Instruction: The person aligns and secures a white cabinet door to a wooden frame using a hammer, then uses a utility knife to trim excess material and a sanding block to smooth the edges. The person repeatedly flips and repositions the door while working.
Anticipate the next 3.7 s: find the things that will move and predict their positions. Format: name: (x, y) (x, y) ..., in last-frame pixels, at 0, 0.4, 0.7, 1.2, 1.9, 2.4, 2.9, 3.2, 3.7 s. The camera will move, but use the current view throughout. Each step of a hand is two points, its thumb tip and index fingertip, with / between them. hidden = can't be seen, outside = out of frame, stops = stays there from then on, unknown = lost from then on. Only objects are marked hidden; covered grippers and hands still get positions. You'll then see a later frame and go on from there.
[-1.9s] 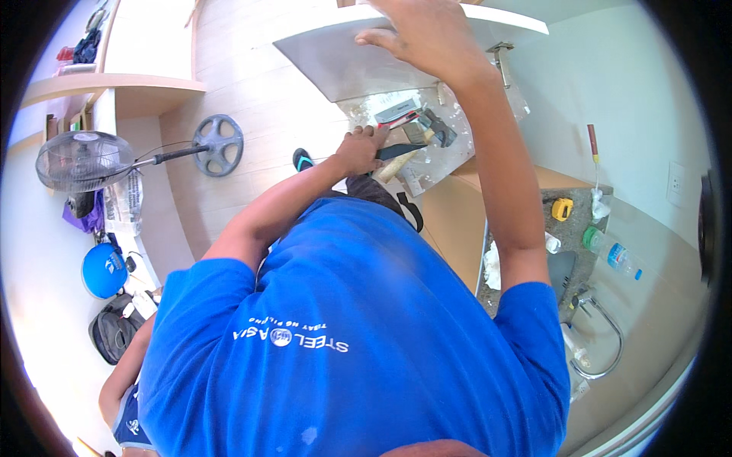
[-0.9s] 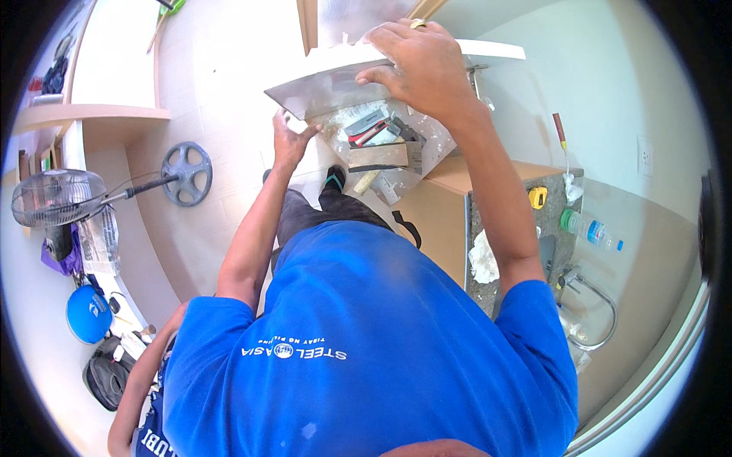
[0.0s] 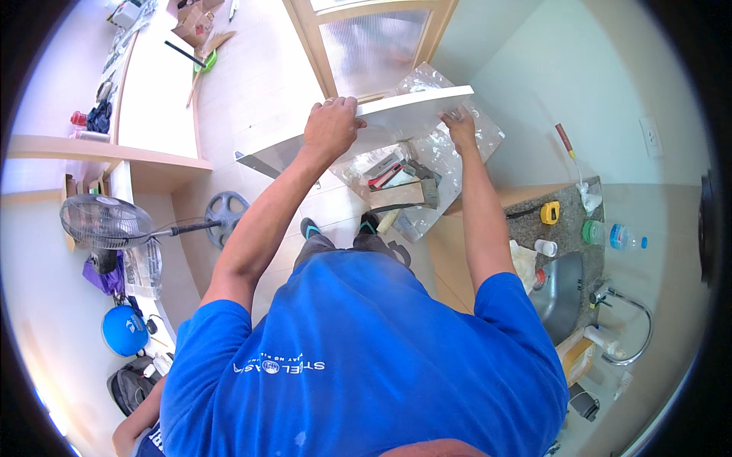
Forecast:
white cabinet door: (366, 126) (358, 138) (353, 139) (351, 147) (353, 155) (364, 142) (373, 134) (368, 136) (367, 135)
left hand: (363, 123)/(350, 113) (367, 134)/(356, 127) (339, 150)/(334, 144) (287, 198)/(280, 182) (289, 204)/(280, 188) (342, 113)/(324, 94) (352, 108)/(339, 106) (354, 112)/(348, 121) (426, 123)/(411, 104)
right hand: (440, 113)/(448, 105) (455, 108)/(469, 96) (386, 128)/(391, 114) (315, 208)/(308, 175) (475, 115)/(469, 113) (367, 119)/(372, 117) (392, 94)/(390, 80) (432, 85)/(432, 78) (431, 84)/(430, 81)

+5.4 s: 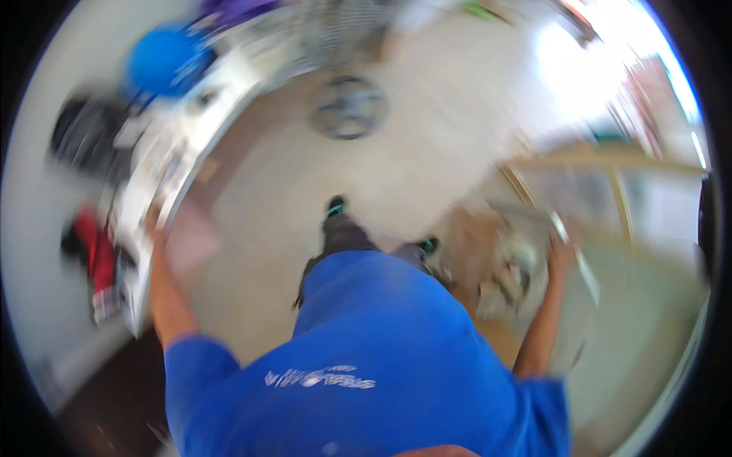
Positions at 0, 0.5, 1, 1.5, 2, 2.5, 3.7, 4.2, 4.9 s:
white cabinet door: (555, 251) (551, 238) (547, 249) (549, 243) (555, 228) (555, 222) (537, 198) (514, 243) (510, 249)
small wooden hand plane: hidden hidden (415, 159) (504, 148) (556, 187) (556, 189) (566, 165) (519, 204) (495, 181)
left hand: (171, 218)/(163, 218) (217, 192)/(216, 192) (416, 157)/(420, 157) (514, 143)/(511, 144) (558, 187)/(551, 190) (555, 192)/(551, 185) (567, 170)/(561, 163) (521, 205)/(514, 205) (500, 185)/(492, 184)
right hand: (548, 227)/(560, 224) (535, 218)/(548, 215) (535, 222)/(542, 216) (536, 216)/(543, 217) (548, 202)/(558, 201) (544, 215)/(552, 233) (494, 223)/(494, 210) (489, 292)/(485, 281) (524, 258)/(530, 259)

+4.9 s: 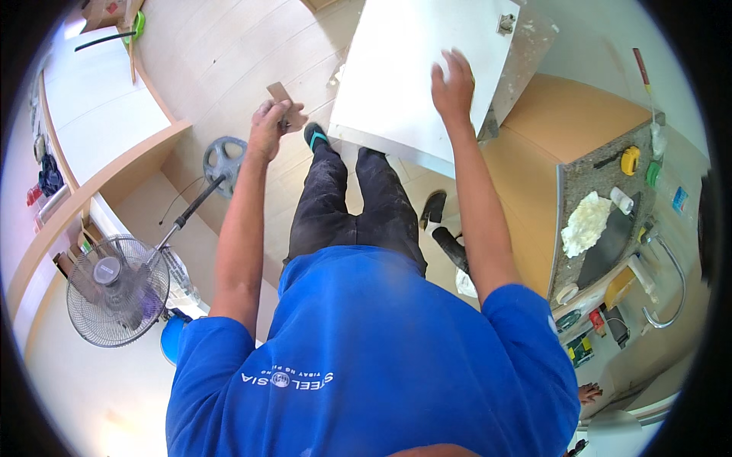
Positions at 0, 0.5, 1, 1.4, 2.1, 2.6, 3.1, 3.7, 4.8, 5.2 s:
small wooden hand plane: (286, 106) (318, 142) (332, 124) (345, 72) outside (286, 73) (329, 124) (341, 87) (313, 60) (328, 131)
left hand: (291, 103)/(294, 104) (327, 149)/(309, 134) (341, 135)/(326, 111) (354, 82)/(341, 60) outside (279, 67)/(297, 69) (335, 135)/(324, 113) (349, 97)/(338, 74) (319, 60)/(308, 52) (334, 141)/(321, 119)
right hand: (437, 68)/(448, 54) (412, 47)/(432, 28) (416, 33)/(432, 11) (411, 34)/(426, 11) (402, 37)/(419, 15) (402, 36)/(419, 14) (409, 34)/(428, 12) unknown

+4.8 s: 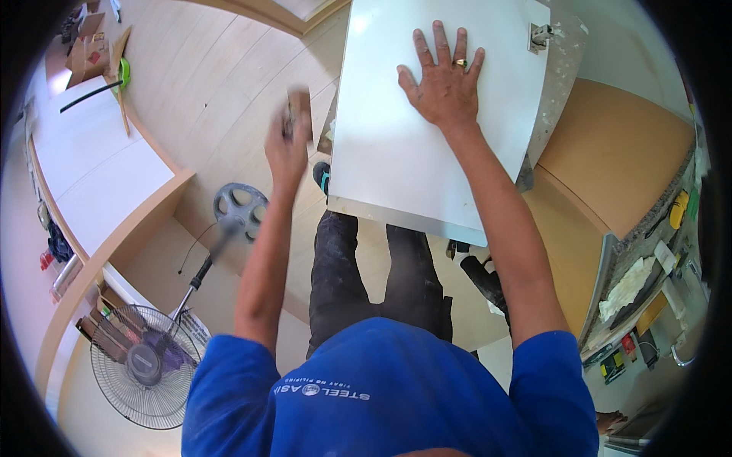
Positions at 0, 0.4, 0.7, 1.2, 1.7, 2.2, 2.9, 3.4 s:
white cabinet door: (435, 114) (435, 114) (435, 114) (435, 114) (435, 114) (435, 114) (434, 125) (434, 131)
small wooden hand plane: (297, 114) (329, 202) (329, 190) (334, 126) outside outside (293, 218) (328, 195)
left hand: (304, 114)/(291, 104) (339, 213)/(319, 189) (340, 200)/(321, 176) (347, 134)/(326, 110) outside outside (293, 217)/(297, 212) (339, 204)/(318, 183)
right hand: (405, 68)/(420, 31) (401, 73)/(408, 37) (402, 72)/(409, 36) (398, 79)/(400, 44) unknown

